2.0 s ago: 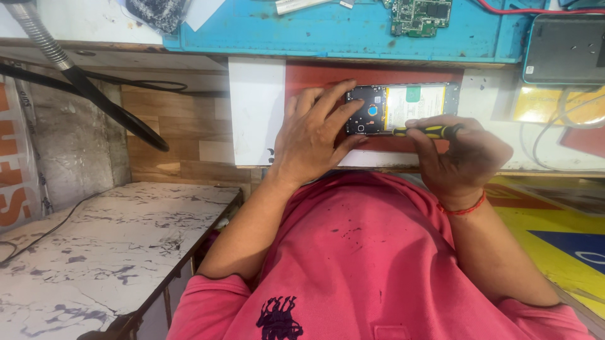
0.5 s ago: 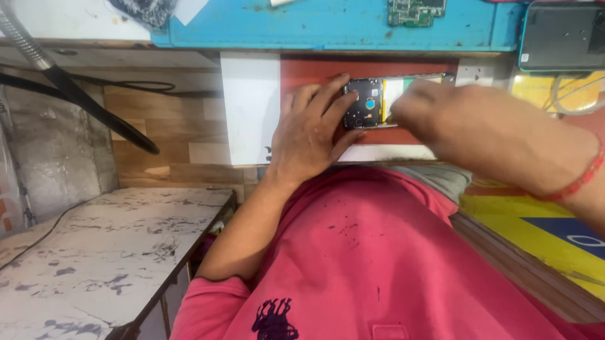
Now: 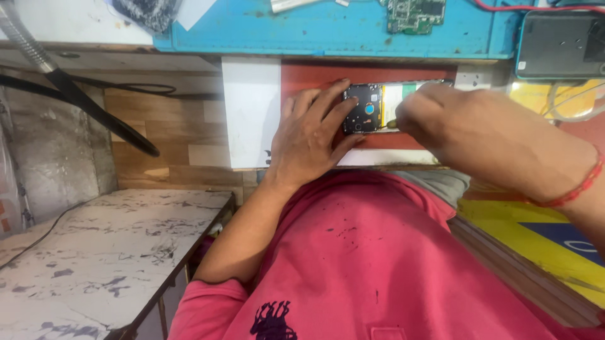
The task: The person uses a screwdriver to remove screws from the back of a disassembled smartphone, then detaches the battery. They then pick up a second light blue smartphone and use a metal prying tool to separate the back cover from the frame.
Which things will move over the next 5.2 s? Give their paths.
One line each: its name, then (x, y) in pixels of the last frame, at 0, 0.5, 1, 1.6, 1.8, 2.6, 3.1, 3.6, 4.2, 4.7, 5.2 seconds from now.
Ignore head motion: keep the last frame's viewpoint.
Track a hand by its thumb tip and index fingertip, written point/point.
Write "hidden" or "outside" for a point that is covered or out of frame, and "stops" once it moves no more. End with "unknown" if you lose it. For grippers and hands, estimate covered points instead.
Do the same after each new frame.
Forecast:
yellow and black screwdriver: (394, 124) (393, 127) (388, 128) (378, 123) (377, 126) (384, 116) (389, 110) (382, 113) (371, 115) (377, 107) (374, 105)
left hand: (360, 139)/(350, 99) (362, 137)/(350, 97) (362, 137)/(348, 99) (360, 142)/(350, 101) (360, 141)/(351, 99) (363, 139)/(353, 98) (362, 138)/(352, 98) (363, 140)/(352, 99) (354, 143)/(341, 118) stops
right hand: (418, 136)/(411, 118) (414, 138)/(417, 126) (407, 140)/(408, 126) (402, 130)/(407, 113) (414, 138)/(393, 119) (406, 140)/(387, 119) (406, 121)/(407, 106) (401, 124)/(403, 108) (399, 124)/(394, 111) (395, 108)/(396, 90) (401, 106)/(397, 93)

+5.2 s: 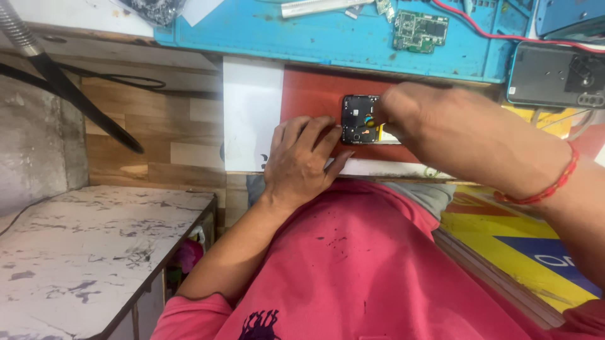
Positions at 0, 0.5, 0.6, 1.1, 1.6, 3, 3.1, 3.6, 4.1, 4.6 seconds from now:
disassembled smartphone: (384, 123) (384, 123) (384, 123) (384, 123) (384, 123) (389, 134) (390, 134) (371, 150) (381, 153) (551, 132)
yellow and black screwdriver: (374, 122) (371, 125) (378, 124) (371, 124) (477, 139) hidden hidden (543, 157) stops
black motherboard cover plate: (359, 120) (359, 120) (359, 120) (359, 120) (359, 120) (363, 126) (364, 123) (419, 116) (489, 107) (583, 96)
left hand: (349, 154)/(338, 128) (347, 155)/(338, 130) (348, 156)/(337, 130) (348, 156)/(338, 131) (358, 137)/(337, 152) (299, 148)/(292, 128) (297, 144)/(304, 123) (317, 109)/(349, 93) (330, 101)/(361, 89) (450, 56)/(499, 58)
right hand: (398, 124)/(396, 112) (396, 131)/(389, 119) (393, 132)/(391, 114) (391, 135)/(391, 120) (476, 136)/(498, 137) (405, 153)/(414, 113) (417, 142)/(413, 116) (394, 184)/(388, 166) (400, 177)/(394, 161) (547, 165)/(559, 139)

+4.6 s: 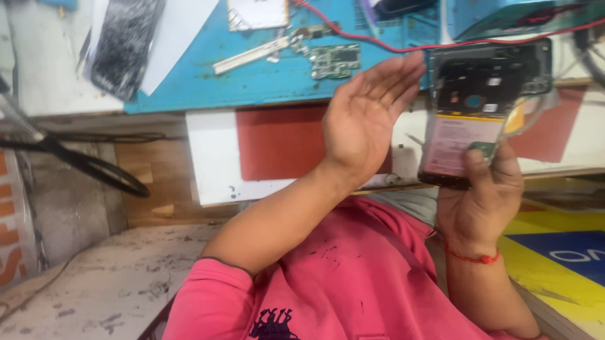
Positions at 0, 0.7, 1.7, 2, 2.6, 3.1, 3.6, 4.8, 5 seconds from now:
disassembled smartphone: (470, 123) (520, 135) (327, 172) (326, 180) (331, 184) (328, 181) (328, 187) (306, 147) (302, 148)
yellow and black screwdriver: (416, 142) (416, 142) (416, 142) (416, 142) (416, 142) (416, 142) (416, 142) (376, 156) (322, 164)
black motherboard cover plate: (477, 87) (551, 101) (321, 141) (322, 149) (330, 151) (329, 149) (332, 156) (318, 131) (315, 131)
left hand: (357, 76)/(397, 70) (457, 85)/(460, 12) (321, 181)/(330, 162) (317, 188)/(326, 166) (325, 190)/(336, 168) (322, 188)/(332, 166) (326, 192)/(334, 174) (309, 179)/(288, 117) (307, 179)/(283, 125)
right hand: (470, 154)/(479, 128) (520, 161)/(530, 148) (351, 177)/(358, 152) (338, 157)/(339, 116) (355, 135)/(355, 134) (420, 112)/(426, 89) (335, 174)/(338, 143) (412, 169)/(404, 155) (376, 169)/(368, 164)

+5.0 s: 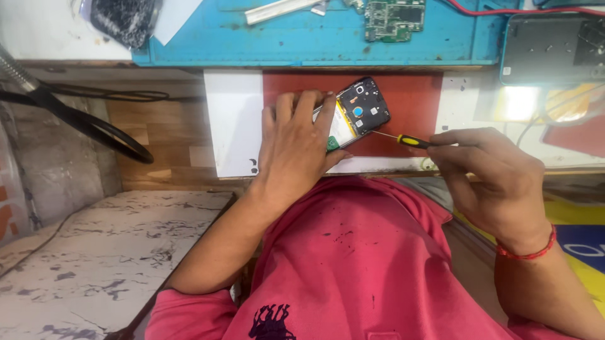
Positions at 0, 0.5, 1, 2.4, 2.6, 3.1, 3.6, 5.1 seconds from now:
yellow and black screwdriver: (421, 144) (386, 148) (382, 150) (402, 125) (407, 120) (400, 118) (385, 119) outside
left hand: (345, 158)/(330, 93) (350, 156)/(331, 99) (349, 156)/(330, 100) (347, 156)/(330, 100) (348, 155)/(331, 102) (347, 155)/(331, 102) (348, 155)/(333, 101) (519, 71)/(547, 46)
right hand: (440, 155)/(435, 149) (413, 149)/(413, 142) (415, 153)/(412, 147) (432, 120)/(441, 107) (433, 115)/(449, 101) (430, 115)/(436, 105) (417, 113)/(421, 102) (590, 170)/(591, 168)

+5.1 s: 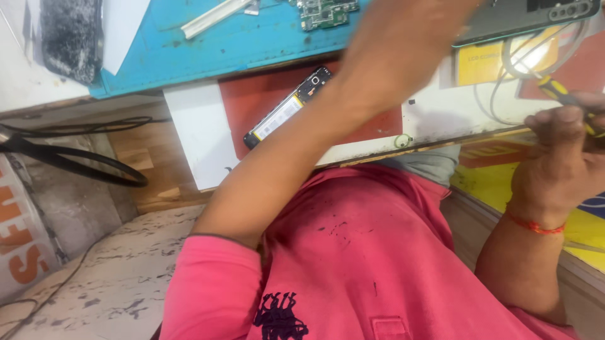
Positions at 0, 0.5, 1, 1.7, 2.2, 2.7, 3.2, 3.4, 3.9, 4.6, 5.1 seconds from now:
disassembled smartphone: (287, 111) (305, 106) (302, 109) (293, 115) (312, 106) (303, 112) (305, 114) (303, 117) stops
yellow and black screwdriver: (558, 92) (371, 123) (366, 124) (549, 92) (419, 75) (341, 82) (300, 72) (274, 78) (269, 83) (244, 80) (239, 83)
black motherboard cover plate: (315, 85) (326, 92) (324, 93) (322, 93) (331, 89) (321, 92) (323, 94) (321, 98) stops
left hand: (455, 29)/outside (322, 138)/(316, 118) (322, 138)/(318, 119) (461, 49)/(472, 34) (334, 120)/(311, 80) (327, 134)/(290, 83) (327, 135)/(294, 86) (324, 138)/(292, 88) (318, 146)/(291, 94) stops
right hand: (566, 117)/(569, 115) (388, 129)/(406, 126) (388, 127)/(406, 124) (566, 120)/(540, 114) (431, 90)/(455, 91) (388, 84)/(404, 78) (351, 77)/(368, 53) (343, 59)/(348, 42) (345, 83)/(354, 58) (341, 75)/(344, 58) (341, 80)/(346, 63)

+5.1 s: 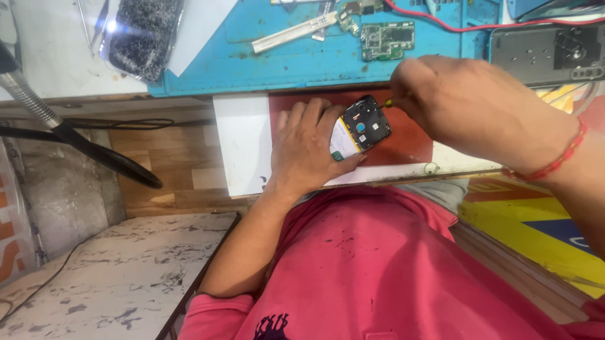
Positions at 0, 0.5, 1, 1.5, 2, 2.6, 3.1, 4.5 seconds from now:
disassembled smartphone: (346, 136) (346, 137) (347, 134) (355, 128) (348, 150) (349, 168) (347, 169) (336, 167)
yellow and black screwdriver: (389, 103) (427, 105) (484, 125) (504, 119) (498, 114) stops
black motherboard cover plate: (366, 123) (366, 123) (368, 121) (364, 120) (361, 119) (361, 135) (388, 120) hidden
left hand: (361, 160)/(341, 111) (364, 160)/(341, 107) (357, 157)/(334, 116) (360, 147)/(373, 128) (343, 152)/(336, 129) (350, 167)/(341, 147) (345, 170)/(335, 149) (328, 174)/(319, 156)
right hand: (404, 106)/(411, 92) (432, 105)/(451, 98) (460, 133)/(477, 138) (467, 134)/(482, 140) (425, 153)/(442, 139) (379, 155)/(381, 125) (412, 126)/(404, 117) (394, 104)/(398, 102)

